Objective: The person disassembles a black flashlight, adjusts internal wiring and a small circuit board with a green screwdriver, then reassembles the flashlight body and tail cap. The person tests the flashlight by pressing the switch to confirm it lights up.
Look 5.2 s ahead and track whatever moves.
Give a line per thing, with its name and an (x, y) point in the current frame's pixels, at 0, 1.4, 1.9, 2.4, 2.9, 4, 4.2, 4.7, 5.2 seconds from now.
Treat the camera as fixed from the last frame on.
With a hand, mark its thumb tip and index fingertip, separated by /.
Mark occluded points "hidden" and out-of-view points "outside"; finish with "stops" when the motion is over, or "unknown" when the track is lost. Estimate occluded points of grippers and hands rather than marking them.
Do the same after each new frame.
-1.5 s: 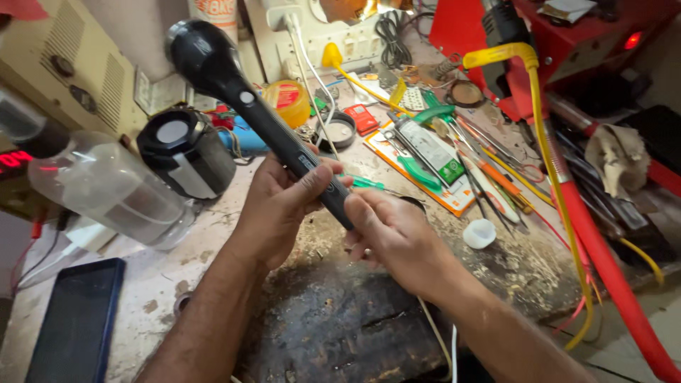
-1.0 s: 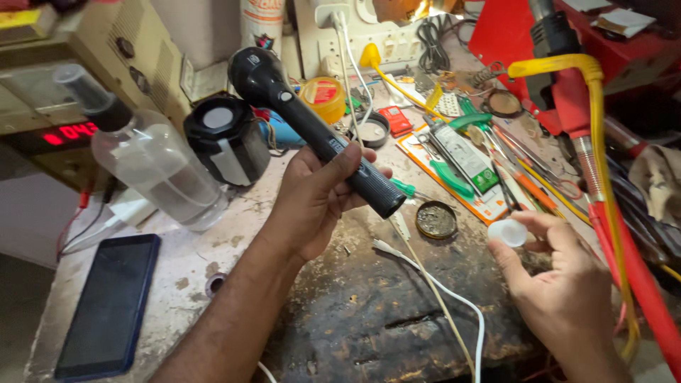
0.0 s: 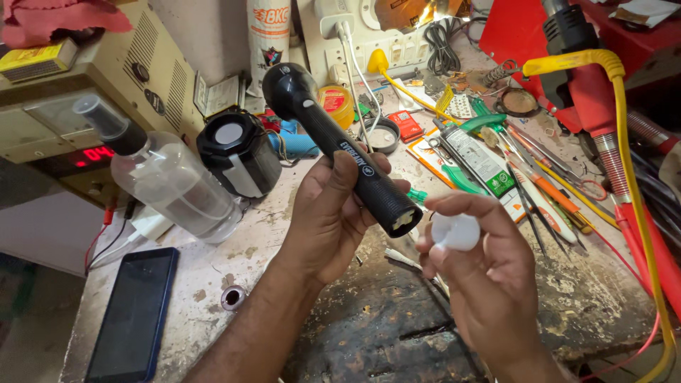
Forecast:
black flashlight: (334, 145) (308, 134) (305, 128) (334, 146) (334, 150) (340, 151) (338, 150) (331, 145) (334, 143)
translucent white tail cap: (455, 231) (439, 225) (448, 229) (449, 238) (447, 226) (437, 217) (430, 212) (438, 223) (461, 242)
left hand: (340, 158)/(370, 158) (386, 189)/(367, 146) (406, 199)/(374, 154) (392, 194)/(387, 167) (366, 170)/(385, 162) (348, 160)/(384, 163) (353, 163)/(386, 161) (390, 178)/(381, 162) (405, 198)/(390, 161)
right hand: (439, 244)/(438, 205) (426, 246)/(459, 205) (430, 251)/(464, 206) (433, 259)/(477, 220) (439, 251)/(473, 206) (430, 248)/(471, 199) (424, 245)/(464, 197) (435, 249)/(467, 213) (448, 271)/(481, 256)

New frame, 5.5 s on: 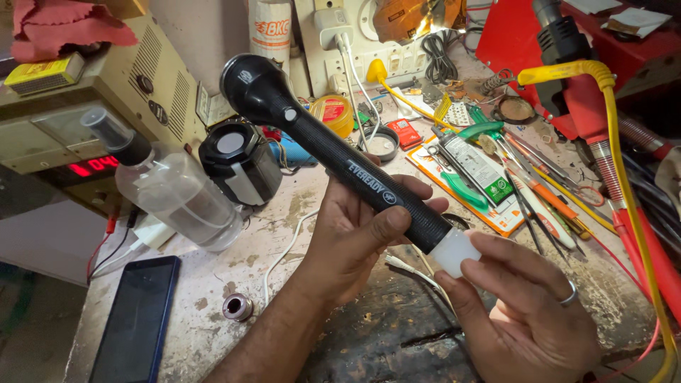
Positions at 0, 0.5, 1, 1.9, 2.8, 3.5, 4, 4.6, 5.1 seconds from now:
black flashlight: (330, 149) (337, 153) (339, 155) (344, 162) (343, 161) (346, 164) (343, 164) (342, 161) (325, 153)
translucent white tail cap: (454, 252) (464, 267) (472, 260) (460, 233) (453, 235) (438, 255) (448, 255) (444, 257) (449, 261)
left hand: (402, 218)/(382, 162) (402, 223)/(391, 156) (391, 207)/(387, 163) (365, 186)/(391, 176) (340, 183)/(376, 161) (347, 188)/(378, 160) (342, 185)/(378, 160) (369, 197)/(382, 160) (388, 217)/(380, 151)
right hand: (442, 281)/(470, 269) (448, 291)/(468, 291) (457, 289)/(498, 273) (473, 255)/(488, 217) (468, 261)/(479, 216) (428, 285)/(473, 246) (446, 282)/(477, 246) (435, 287)/(477, 249) (443, 289)/(474, 252)

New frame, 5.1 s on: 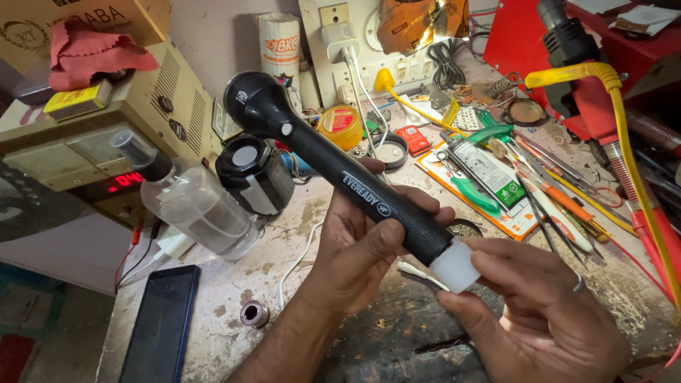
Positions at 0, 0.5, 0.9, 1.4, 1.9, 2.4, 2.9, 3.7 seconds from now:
black flashlight: (332, 164) (335, 165) (326, 166) (373, 163) (354, 150) (351, 155) (336, 150) (330, 159)
translucent white tail cap: (455, 267) (462, 281) (468, 275) (469, 309) (397, 287) (400, 281) (408, 262) (394, 281)
left hand: (393, 225)/(385, 160) (401, 238)/(395, 163) (413, 250)/(401, 174) (436, 263)/(429, 202) (373, 182)/(392, 206) (374, 183)/(389, 204) (365, 177)/(381, 174) (378, 185)/(372, 183)
right hand: (450, 294)/(479, 258) (459, 302)/(484, 276) (466, 302)/(499, 269) (465, 345)/(471, 248) (386, 307)/(394, 229) (392, 306)/(396, 228) (399, 282)/(403, 236) (395, 300)/(408, 251)

